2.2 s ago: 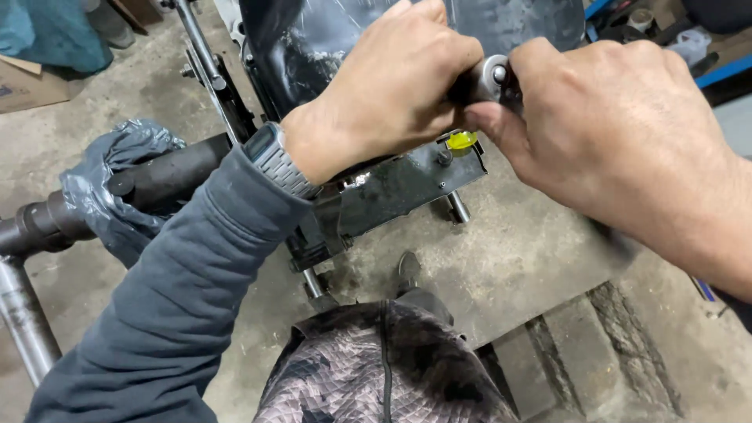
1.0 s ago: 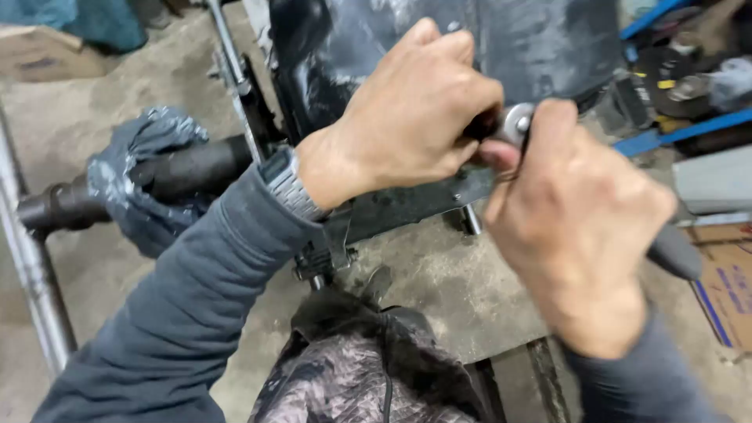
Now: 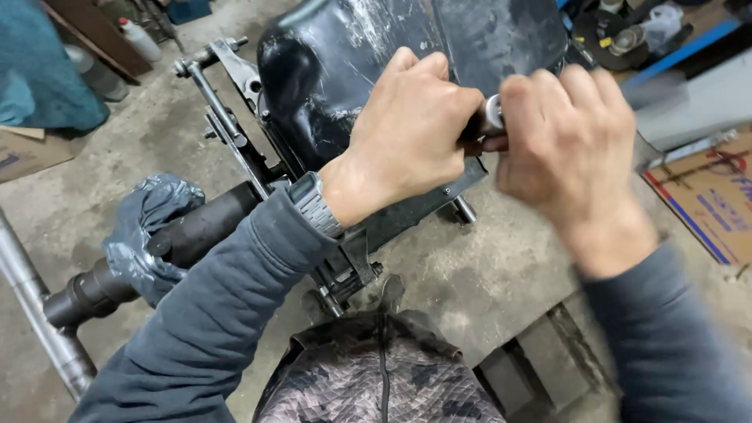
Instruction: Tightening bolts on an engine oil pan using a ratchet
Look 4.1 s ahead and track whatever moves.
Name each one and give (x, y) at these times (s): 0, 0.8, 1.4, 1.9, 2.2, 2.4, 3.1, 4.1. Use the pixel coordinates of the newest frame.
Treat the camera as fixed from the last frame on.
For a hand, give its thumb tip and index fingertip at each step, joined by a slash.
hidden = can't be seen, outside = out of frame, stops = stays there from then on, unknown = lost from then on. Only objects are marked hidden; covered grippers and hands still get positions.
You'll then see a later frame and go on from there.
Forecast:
steel ratchet wrench with grey handle: (495, 114) (496, 120) (427, 165) (430, 166) (399, 171) (414, 179) (400, 162) (413, 171)
left hand: (471, 133)/(447, 140) (459, 139)/(448, 140) (394, 173)/(383, 182) (400, 173)/(382, 171) (385, 184)/(369, 178) (390, 196)/(369, 185) (395, 179)/(387, 168) (400, 180)/(398, 179)
right hand: (519, 110)/(524, 120) (518, 117)/(518, 115) (443, 156)/(440, 137) (405, 188)/(478, 183) (386, 182)/(425, 162) (389, 197)/(455, 195) (403, 155)/(416, 140) (410, 162)/(432, 169)

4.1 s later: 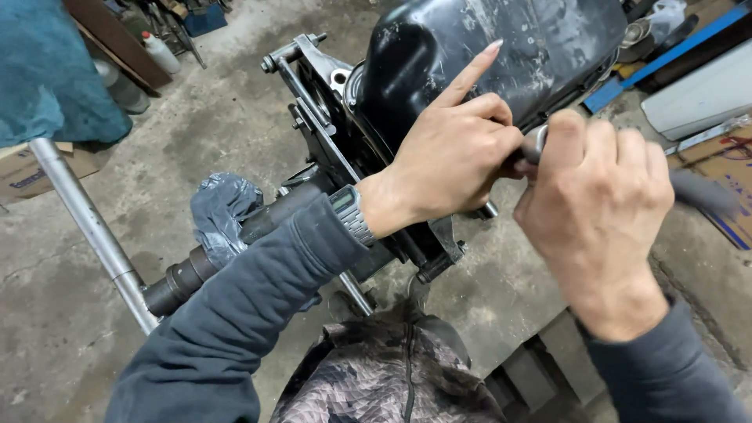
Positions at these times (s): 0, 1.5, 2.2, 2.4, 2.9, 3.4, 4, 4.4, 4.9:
steel ratchet wrench with grey handle: (537, 142) (468, 131) (444, 141) (439, 141) (459, 145) (484, 142) (457, 134) stops
left hand: (514, 153)/(508, 154) (440, 155)/(447, 141) (454, 166)/(434, 157) (448, 167)/(431, 162) (454, 169)/(440, 153) (447, 161)/(457, 139) (431, 155)/(438, 153) (431, 156)/(440, 156) (423, 162)/(437, 158)
right hand: (548, 130)/(568, 136) (462, 147)/(494, 116) (471, 132)/(487, 141) (447, 133)/(460, 120) (462, 126)/(433, 93) (461, 136)/(519, 165) (483, 113)/(473, 110) (488, 142)/(494, 130) (463, 124)/(476, 108)

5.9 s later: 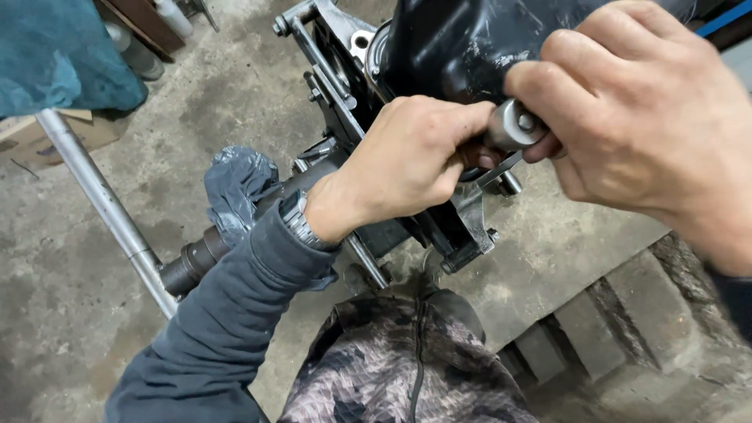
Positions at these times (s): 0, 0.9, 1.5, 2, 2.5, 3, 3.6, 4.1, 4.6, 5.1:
steel ratchet wrench with grey handle: (518, 123) (516, 120) (593, 107) (613, 89) (589, 95) (596, 100) (588, 117) (600, 111) (587, 98) (674, 61)
left hand: (457, 154)/(482, 144) (444, 153)/(460, 141) (569, 130)/(555, 133) (569, 123)/(583, 130) (578, 117)/(572, 129) (547, 125)/(557, 134) (526, 142)/(540, 141) (534, 133)/(546, 137) (573, 127)/(565, 134) (661, 85)/(664, 98)
right hand: (537, 105)/(521, 79) (523, 128)/(563, 136) (594, 126)/(607, 78) (606, 102)/(611, 55) unknown

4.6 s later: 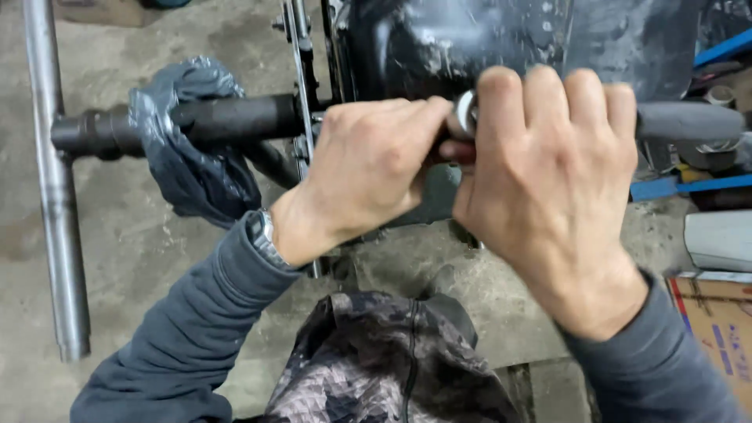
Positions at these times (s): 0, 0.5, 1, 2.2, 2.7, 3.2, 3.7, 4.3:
steel ratchet wrench with grey handle: (466, 115) (561, 121) (565, 114) (568, 123) (573, 127) (648, 116) (664, 106) (649, 93)
left hand: (450, 141)/(438, 142) (543, 139)/(539, 150) (541, 134)/(541, 135) (528, 132)/(542, 132) (550, 125)/(549, 129) (614, 121)/(624, 129) (635, 122)/(628, 135) (620, 114)/(614, 116)
right hand: (476, 110)/(502, 121) (595, 111)/(579, 88) (577, 104)/(535, 68) (588, 96)/(579, 80) (588, 106)/(618, 121) (655, 113)/(661, 81) (681, 89)/(661, 68) (683, 103)/(658, 66)

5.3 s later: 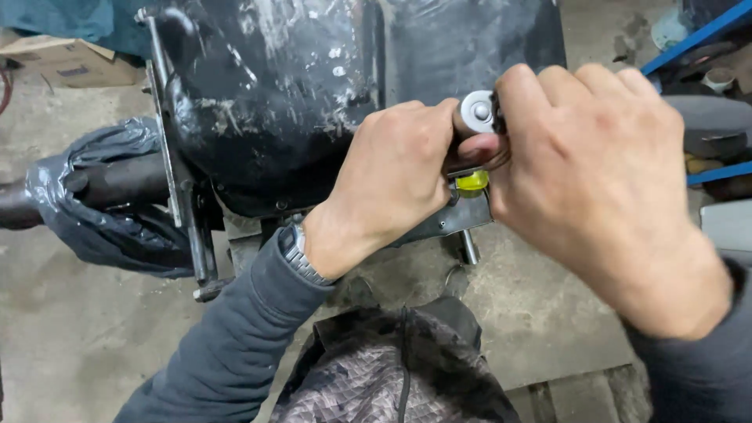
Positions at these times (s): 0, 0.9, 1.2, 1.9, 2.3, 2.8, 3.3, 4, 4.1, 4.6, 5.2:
steel ratchet wrench with grey handle: (482, 112) (489, 116) (489, 118) (581, 90) (573, 96) (591, 90) (580, 95) (573, 95) (583, 95) (588, 104) (634, 64)
left hand: (435, 152)/(447, 139) (438, 155)/(454, 142) (452, 156)/(455, 144) (531, 133)/(552, 127) (542, 129)/(545, 124) (570, 110)/(560, 115) (554, 123)/(555, 127) (573, 112)/(563, 122) (557, 113)/(551, 129) (542, 124)/(543, 137) (675, 87)/(641, 71)
right hand: (500, 131)/(529, 127) (509, 112)/(537, 125) (520, 125)/(537, 135) (623, 102)/(615, 74) (604, 63)/(549, 63) (594, 90)/(627, 84) (586, 91)/(562, 59) (582, 66)/(623, 47) (597, 100)/(641, 61) (584, 105)/(668, 111) (627, 71)/(679, 55)

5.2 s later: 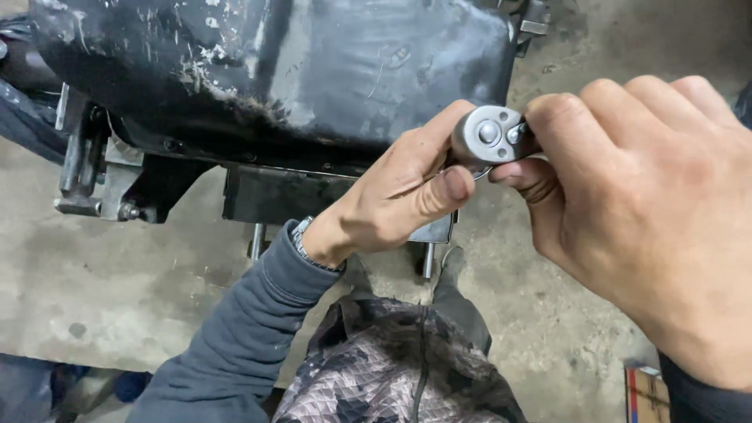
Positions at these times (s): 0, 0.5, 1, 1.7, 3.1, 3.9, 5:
steel ratchet wrench with grey handle: (495, 134) (530, 118) (515, 135) (519, 162) (518, 166) (575, 132) (520, 114)
left hand: (470, 169)/(507, 144) (544, 148)/(500, 181) (545, 137)/(511, 169) (535, 133)/(499, 189) (534, 131)/(483, 174) (589, 107)/(561, 158) (578, 114)/(543, 157)
right hand: (497, 140)/(558, 143) (554, 65)/(531, 59) (541, 125)/(545, 121) (532, 147)/(558, 154) (543, 159)/(562, 195) (565, 119)/(614, 106) (537, 93)/(530, 76)

